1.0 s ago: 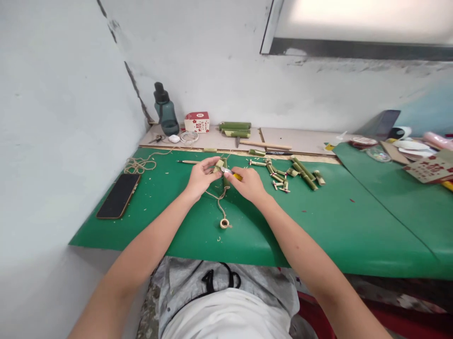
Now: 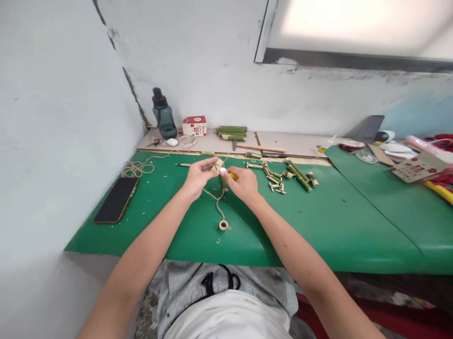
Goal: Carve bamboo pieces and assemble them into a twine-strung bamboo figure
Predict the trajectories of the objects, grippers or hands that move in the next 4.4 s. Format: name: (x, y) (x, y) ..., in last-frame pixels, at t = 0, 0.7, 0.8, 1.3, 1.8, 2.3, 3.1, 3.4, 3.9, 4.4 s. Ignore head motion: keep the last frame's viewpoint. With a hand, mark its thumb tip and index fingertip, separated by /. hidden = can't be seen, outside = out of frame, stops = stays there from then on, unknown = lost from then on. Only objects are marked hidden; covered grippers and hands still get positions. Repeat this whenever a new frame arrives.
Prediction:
yellow utility knife: (232, 175) (232, 178) (231, 180) (232, 180) (262, 165) (232, 178) (233, 179) (233, 179) (237, 172) (232, 179)
right hand: (226, 168)/(231, 177) (221, 176)/(228, 185) (220, 178)/(227, 186) (221, 177)/(227, 184) (254, 154)/(255, 167) (221, 175)/(230, 185) (222, 177)/(228, 185) (222, 175)/(229, 182) (227, 168)/(234, 178) (221, 177)/(224, 183)

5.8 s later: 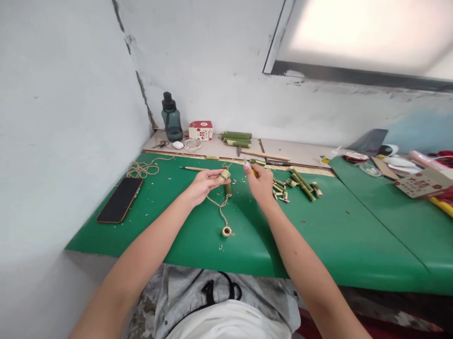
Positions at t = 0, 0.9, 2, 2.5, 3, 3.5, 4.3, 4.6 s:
short carved bamboo piece: (225, 174) (224, 172) (225, 171) (225, 166) (224, 170) (224, 172) (225, 163) (223, 161)
yellow utility knife: (255, 171) (236, 184) (235, 186) (236, 180) (242, 181) (235, 186) (237, 180) (246, 174)
left hand: (226, 179)/(227, 171) (222, 177)/(221, 167) (222, 177)/(220, 168) (224, 174)/(222, 163) (222, 176)/(220, 166) (221, 178)/(220, 168) (223, 170)/(222, 160) (221, 172)/(219, 162)
right hand: (247, 166)/(251, 178) (224, 181)/(231, 187) (225, 182)/(230, 189) (231, 172)/(236, 180) (230, 176)/(236, 185) (225, 183)/(231, 189) (228, 173)/(232, 177) (243, 164)/(246, 177)

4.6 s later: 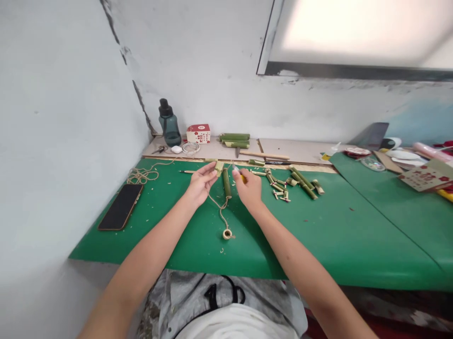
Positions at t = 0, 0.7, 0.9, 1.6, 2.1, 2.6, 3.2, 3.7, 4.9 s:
short carved bamboo piece: (219, 166) (222, 177) (223, 177) (225, 181) (229, 180) (230, 183) (225, 186) (218, 181) (217, 179)
yellow utility knife: (243, 177) (237, 182) (234, 183) (237, 182) (244, 189) (243, 191) (238, 184) (234, 189) (239, 186)
left hand: (218, 176)/(215, 167) (221, 183)/(219, 172) (222, 184)/(220, 173) (228, 188)/(225, 177) (229, 185)/(228, 181) (234, 190)/(232, 193) (230, 184)/(228, 187) (218, 173)/(225, 174) (217, 175)/(220, 176)
right hand: (239, 168)/(243, 180) (227, 179)/(230, 182) (225, 182)/(226, 175) (227, 181)/(229, 185) (236, 176)/(232, 175) (233, 181)/(228, 180) (227, 183)/(224, 182) (224, 188)/(233, 194) (229, 181)/(238, 190)

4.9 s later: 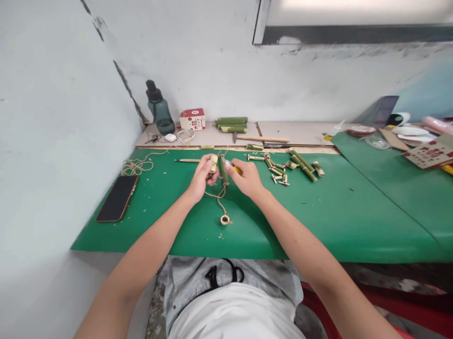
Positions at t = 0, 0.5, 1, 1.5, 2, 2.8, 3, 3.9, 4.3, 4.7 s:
short carved bamboo piece: (213, 164) (221, 166) (225, 175) (223, 172) (219, 173) (216, 162) (218, 162) (212, 160) (218, 163) (218, 164)
yellow utility knife: (236, 169) (239, 167) (239, 164) (240, 166) (237, 167) (235, 168) (232, 174) (245, 163) (231, 174) (259, 156)
left hand: (212, 160)/(216, 160) (224, 177)/(225, 160) (224, 180)/(229, 156) (215, 167)/(210, 148) (217, 167)/(214, 150) (213, 164)/(205, 150) (214, 164)/(206, 153) (210, 163)/(200, 149) (215, 164)/(205, 150) (214, 165)/(201, 145)
right hand: (226, 165)/(236, 175) (229, 162)/(238, 173) (227, 163)/(230, 168) (226, 165)/(228, 166) (223, 167)/(225, 167) (224, 166)/(227, 169) (220, 171)/(229, 179) (237, 159)/(242, 169) (219, 172)/(226, 180) (250, 151)/(250, 161)

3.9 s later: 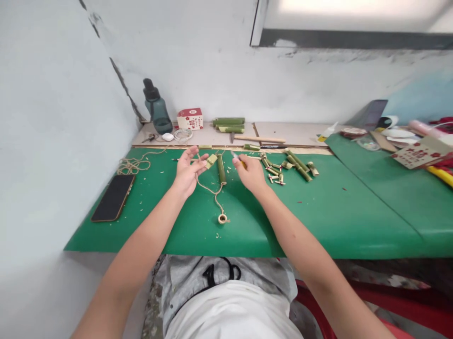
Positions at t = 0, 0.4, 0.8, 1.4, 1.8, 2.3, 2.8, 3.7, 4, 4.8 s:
short carved bamboo piece: (211, 160) (216, 162) (217, 164) (212, 158) (217, 161) (218, 161) (219, 160) (206, 158) (214, 160) (222, 168)
yellow utility knife: (243, 163) (229, 173) (257, 156) (228, 173) (227, 175) (228, 175) (229, 173) (227, 172) (226, 172) (273, 146)
left hand: (209, 163)/(199, 149) (214, 164)/(204, 149) (212, 164)/(200, 145) (209, 163)/(205, 150) (211, 163)/(208, 155) (215, 165)/(215, 156) (215, 164)/(214, 155) (205, 161)/(204, 153) (209, 163)/(210, 154) (219, 170)/(219, 160)
right hand: (235, 158)/(240, 168) (218, 172)/(224, 180) (248, 151)/(248, 160) (218, 172)/(224, 177) (218, 176)/(220, 177) (220, 175)/(218, 172) (219, 171)/(219, 170) unknown

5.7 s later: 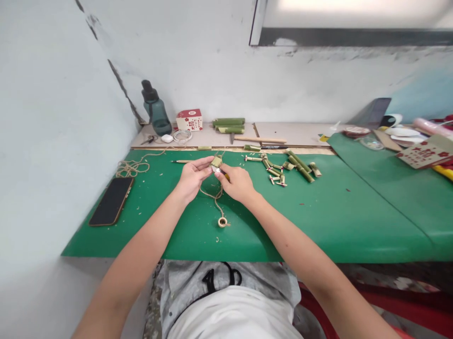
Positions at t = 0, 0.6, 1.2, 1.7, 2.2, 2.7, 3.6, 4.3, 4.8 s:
yellow utility knife: (226, 175) (237, 162) (224, 174) (268, 149) (224, 174) (229, 171) (242, 156) (231, 170) (249, 163)
right hand: (216, 172)/(217, 173) (234, 154)/(235, 163) (214, 171)/(216, 169) (255, 144)/(251, 156) (215, 171)/(215, 170) (219, 167)/(220, 165) (238, 152)/(239, 163) (221, 166)/(225, 174) (245, 165)/(246, 161)

